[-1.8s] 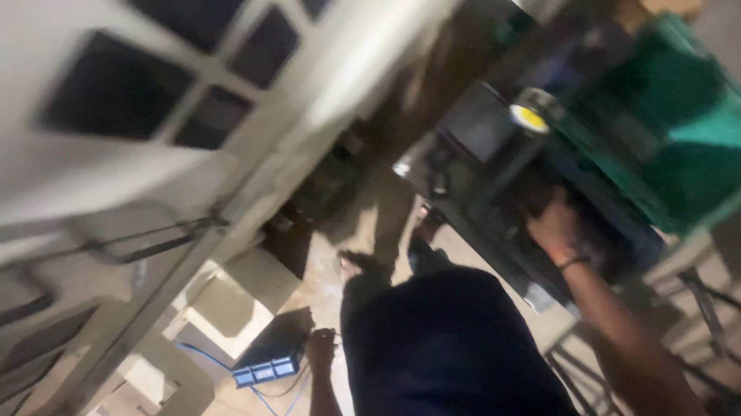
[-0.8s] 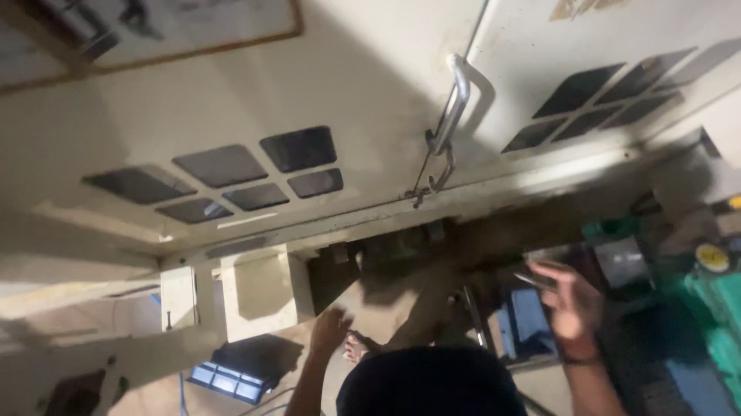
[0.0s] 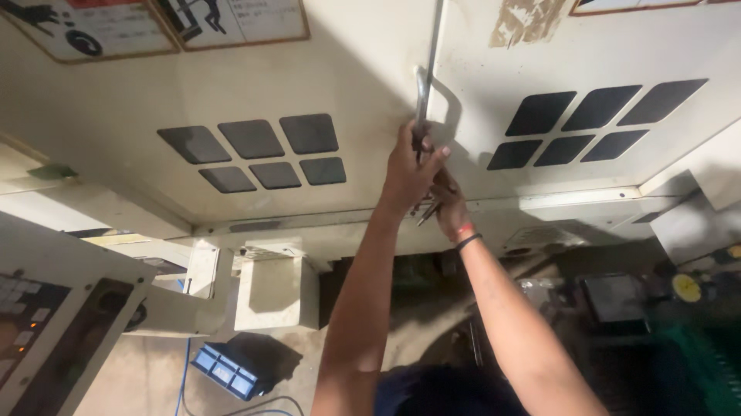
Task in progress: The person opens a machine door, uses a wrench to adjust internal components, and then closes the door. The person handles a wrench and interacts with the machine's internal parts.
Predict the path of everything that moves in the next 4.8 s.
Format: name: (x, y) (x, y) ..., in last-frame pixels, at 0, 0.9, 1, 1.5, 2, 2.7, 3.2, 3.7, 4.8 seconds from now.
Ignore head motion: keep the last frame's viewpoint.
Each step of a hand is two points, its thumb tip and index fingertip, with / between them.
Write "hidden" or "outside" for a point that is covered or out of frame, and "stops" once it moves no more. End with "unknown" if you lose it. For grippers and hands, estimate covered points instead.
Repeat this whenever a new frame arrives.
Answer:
cream sliding machine door with torn sticker: (556, 87) (597, 62) (606, 57) (590, 58) (583, 56) (559, 53) (575, 42) (588, 42) (592, 43)
small metal wrench: (430, 213) (443, 212) (446, 211) (446, 210) (446, 206) (444, 202) (446, 198) stops
left hand: (445, 150)/(425, 123) (441, 155)/(418, 131) (440, 154)/(419, 130) (436, 154)/(416, 127) (433, 150)/(409, 120) (428, 149)/(409, 120) (429, 149)/(408, 113) (433, 143)/(409, 112) (440, 133)/(418, 136)
right hand: (431, 185)/(430, 158) (444, 183)/(444, 176) (447, 182)/(447, 170) (447, 182)/(447, 169) (450, 181)/(448, 167) (441, 174)/(440, 154) (448, 171)/(442, 156) (454, 173)/(451, 163) (459, 176)/(456, 167)

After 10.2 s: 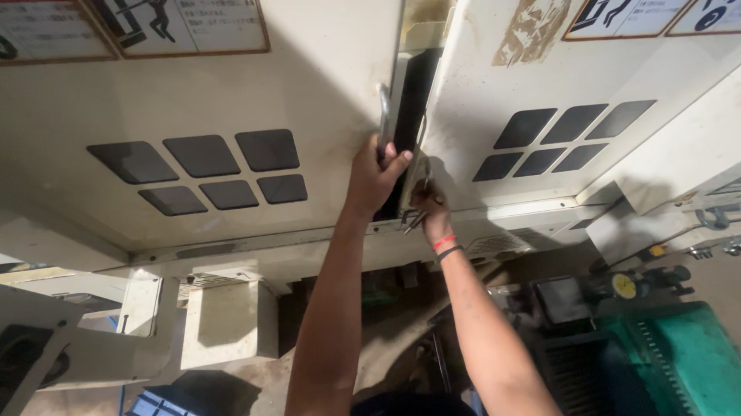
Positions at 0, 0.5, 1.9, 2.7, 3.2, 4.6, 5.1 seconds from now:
cream sliding machine door with torn sticker: (550, 83) (550, 82) (537, 80) (536, 84) (536, 84) (531, 98) (534, 96)

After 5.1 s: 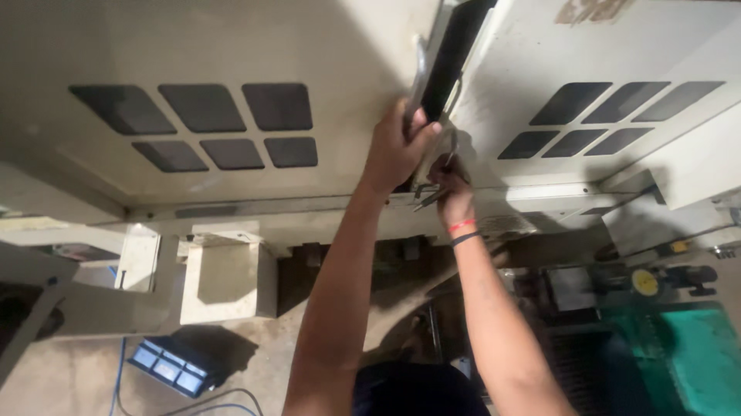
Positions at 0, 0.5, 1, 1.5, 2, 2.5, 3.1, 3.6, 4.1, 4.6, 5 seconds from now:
cream sliding machine door with torn sticker: (585, 67) (589, 65) (580, 60) (573, 56) (570, 52) (577, 57) (583, 48) (578, 51) stops
right hand: (443, 177)/(441, 161) (426, 178)/(432, 161) (432, 183)/(428, 169) (427, 186)/(424, 155) (429, 183)/(425, 149) (428, 184)/(430, 153) (424, 187)/(427, 158) (420, 188)/(424, 161) (419, 189)/(422, 168) stops

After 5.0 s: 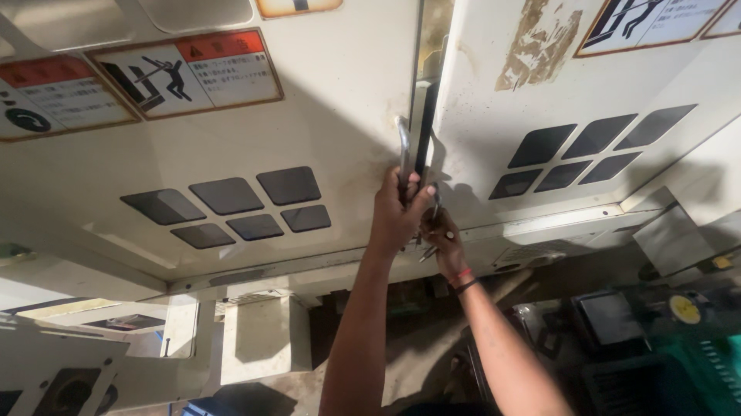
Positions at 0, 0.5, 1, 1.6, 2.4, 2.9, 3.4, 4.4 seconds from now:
cream sliding machine door with torn sticker: (553, 98) (555, 101) (551, 100) (554, 100) (555, 101) (541, 106) (541, 103) (550, 74)
small metal wrench: (430, 252) (430, 254) (429, 253) (430, 253) (429, 254) (413, 261) (417, 259) (416, 253)
right hand: (427, 237)/(428, 217) (428, 235)/(427, 213) (429, 237)/(428, 218) (429, 238)/(428, 213) (425, 237)/(429, 215) (409, 240)/(424, 202) (414, 241)/(421, 206) (417, 242)/(419, 213)

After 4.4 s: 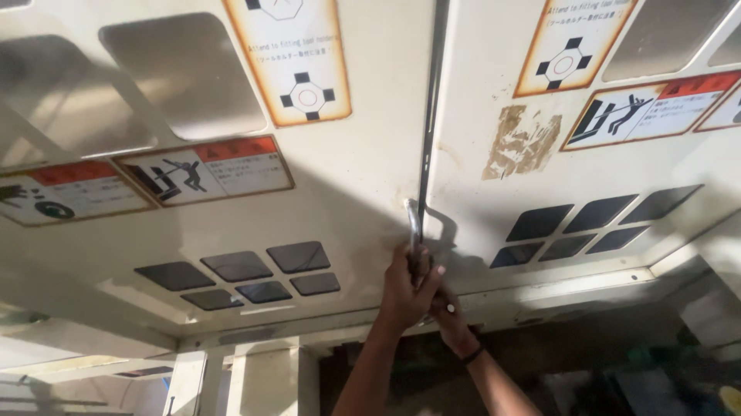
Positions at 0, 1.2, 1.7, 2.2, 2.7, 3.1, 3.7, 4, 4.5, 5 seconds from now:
cream sliding machine door with torn sticker: (556, 144) (552, 173) (553, 171) (549, 169) stops
left hand: (439, 268)/(422, 252) (445, 269)/(426, 249) (441, 273)/(407, 242) (433, 268)/(408, 244) (441, 278)/(413, 237) (439, 266)/(425, 246) (443, 268)/(426, 245) (442, 269)/(419, 234) (434, 260)/(388, 222) (436, 257)/(417, 242)

